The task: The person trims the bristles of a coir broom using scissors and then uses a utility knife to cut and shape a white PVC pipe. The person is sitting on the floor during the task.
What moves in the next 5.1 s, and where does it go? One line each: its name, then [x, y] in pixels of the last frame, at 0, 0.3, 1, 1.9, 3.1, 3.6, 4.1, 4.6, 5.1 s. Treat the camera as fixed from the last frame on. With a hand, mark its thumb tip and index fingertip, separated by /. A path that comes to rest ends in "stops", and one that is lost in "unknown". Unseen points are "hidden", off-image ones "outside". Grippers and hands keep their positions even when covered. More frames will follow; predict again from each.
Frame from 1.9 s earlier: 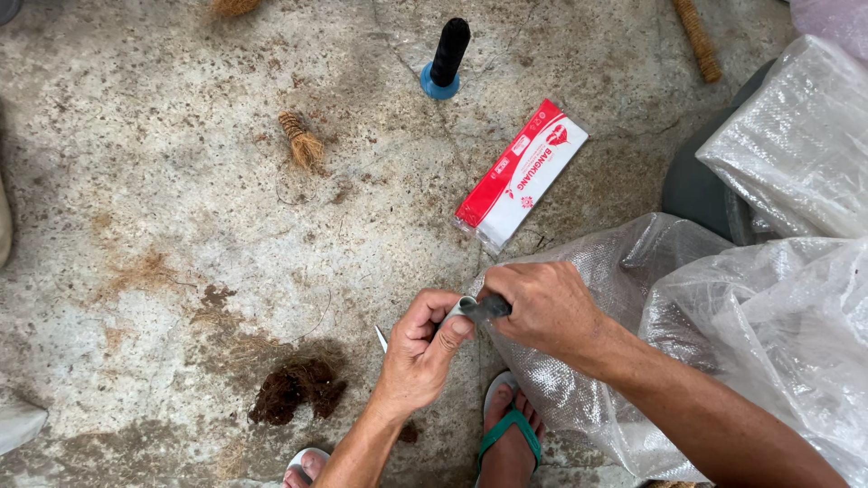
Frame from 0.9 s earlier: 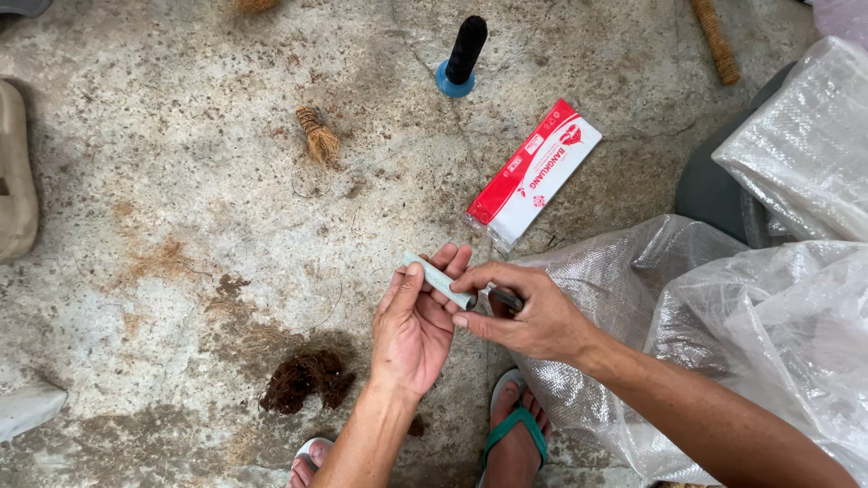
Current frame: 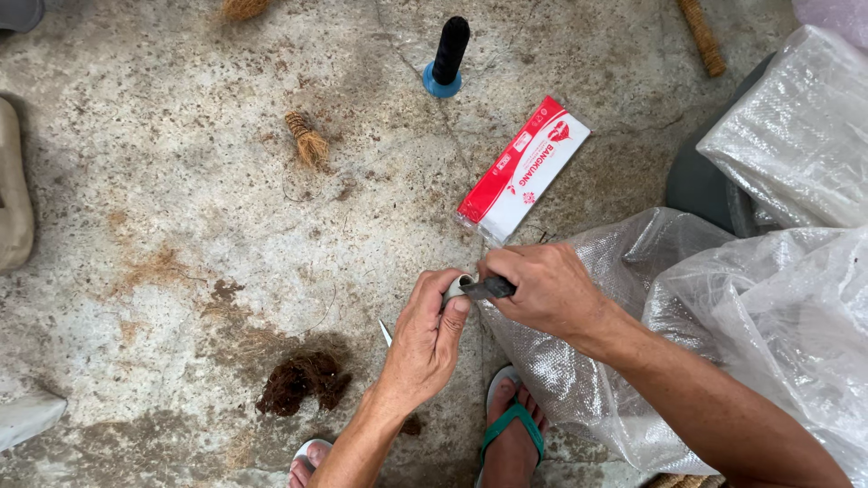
short white PVC pipe: [454, 290] [455, 296] [449, 294] [458, 310] [438, 304] [442, 310] [445, 305] [436, 299] [452, 308]
black and red utility knife: [496, 286] [493, 291] [507, 285] [497, 293] [479, 286] [494, 291] [482, 301] [473, 292] [502, 292]
left hand: [466, 299]/[469, 276] [465, 306]/[466, 282] [460, 302]/[459, 281] [472, 319]/[468, 305] [450, 311]/[457, 301] [455, 322]/[454, 303] [456, 307]/[462, 287] [446, 306]/[450, 287] [468, 318]/[460, 299]
right hand: [481, 285]/[493, 276] [491, 282]/[500, 280] [511, 280]/[516, 273] [493, 284]/[501, 283] [481, 278]/[485, 275] [484, 287]/[491, 285] [482, 295]/[491, 289] [478, 280]/[483, 277] [492, 283]/[500, 280]

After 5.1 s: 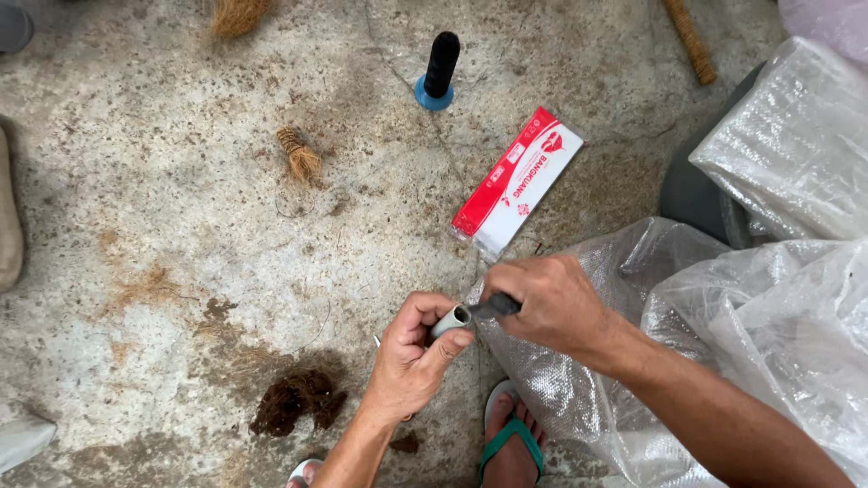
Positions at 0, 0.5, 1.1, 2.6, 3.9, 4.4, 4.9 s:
black and red utility knife: [500, 305] [494, 315] [510, 294] [516, 271] [494, 301] [499, 288] [496, 271]
left hand: [466, 331]/[458, 312] [468, 330]/[469, 308] [452, 320]/[457, 303] [473, 335]/[481, 318] [470, 328]/[473, 305] [474, 329]/[481, 309] [440, 298]/[468, 316]
right hand: [490, 296]/[498, 294] [487, 308]/[497, 301] [496, 298]/[499, 289] [500, 273]/[512, 271] [487, 298]/[496, 292] [492, 289]/[501, 282] [463, 296]/[454, 290]

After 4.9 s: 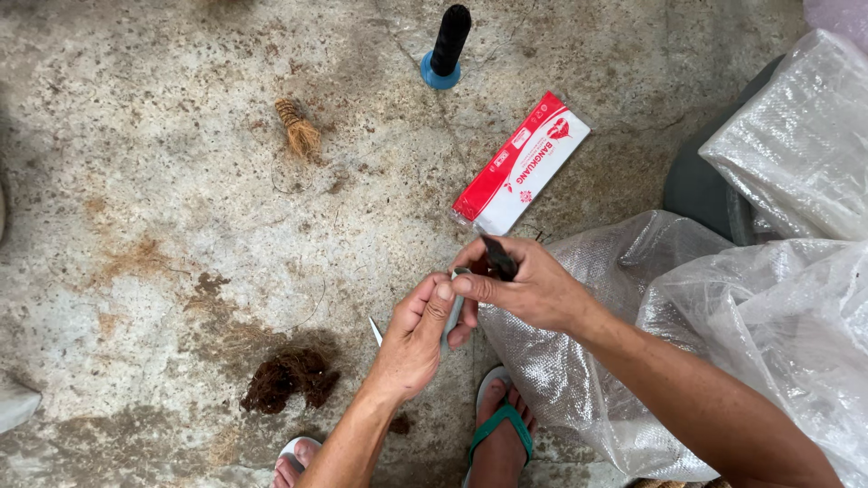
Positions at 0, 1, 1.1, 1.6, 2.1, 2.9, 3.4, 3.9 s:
short white PVC pipe: [453, 306] [420, 281] [416, 280] [421, 268] [404, 279] [376, 308] [300, 273] [233, 238]
black and red utility knife: [498, 259] [509, 251] [502, 260] [489, 276] [560, 153] [553, 149] stops
black thread spool with blue base: [448, 47] [448, 47] [448, 47] [448, 47] [448, 47] [439, 49] [377, 109] [189, 303]
left hand: [441, 285]/[468, 304] [397, 263]/[420, 248] [390, 261]/[412, 246] [403, 264]/[410, 243] [400, 267]/[400, 260] [377, 296]/[377, 289] [330, 267]/[324, 283] [298, 276]/[261, 251]
right hand: [464, 284]/[455, 278] [467, 267]/[472, 272] [463, 280]/[469, 280] [446, 306]/[444, 282] [547, 148]/[546, 134] [446, 51]/outside [399, 91]/[411, 74] [242, 262]/[242, 196]

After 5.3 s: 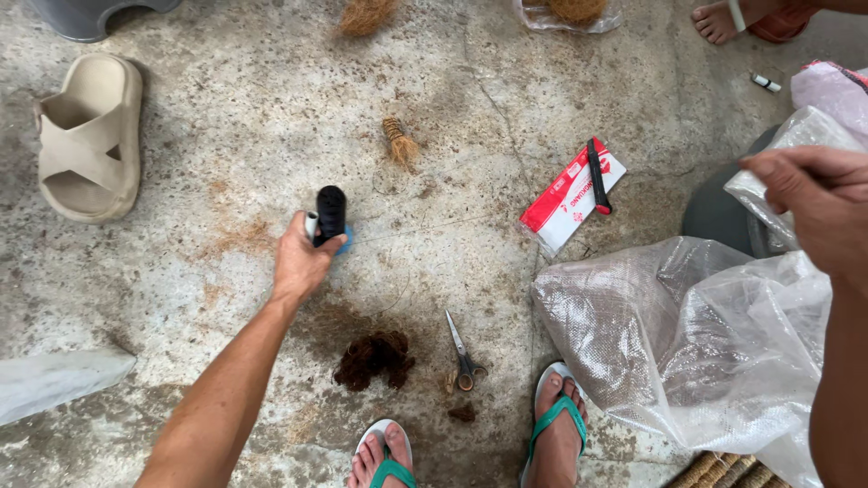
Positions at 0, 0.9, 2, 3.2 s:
short white PVC pipe: [311, 226] [359, 236] [200, 127] [290, 106]
black thread spool with blue base: [331, 220] [418, 356] stops
left hand: [344, 238]/[327, 227] [405, 244]/[402, 225] [250, 136]/[223, 147] [331, 121]/[323, 131]
right hand: [763, 162]/[754, 169] [445, 260]/[439, 242] [761, 89]/[725, 111] [762, 98]/[713, 118]

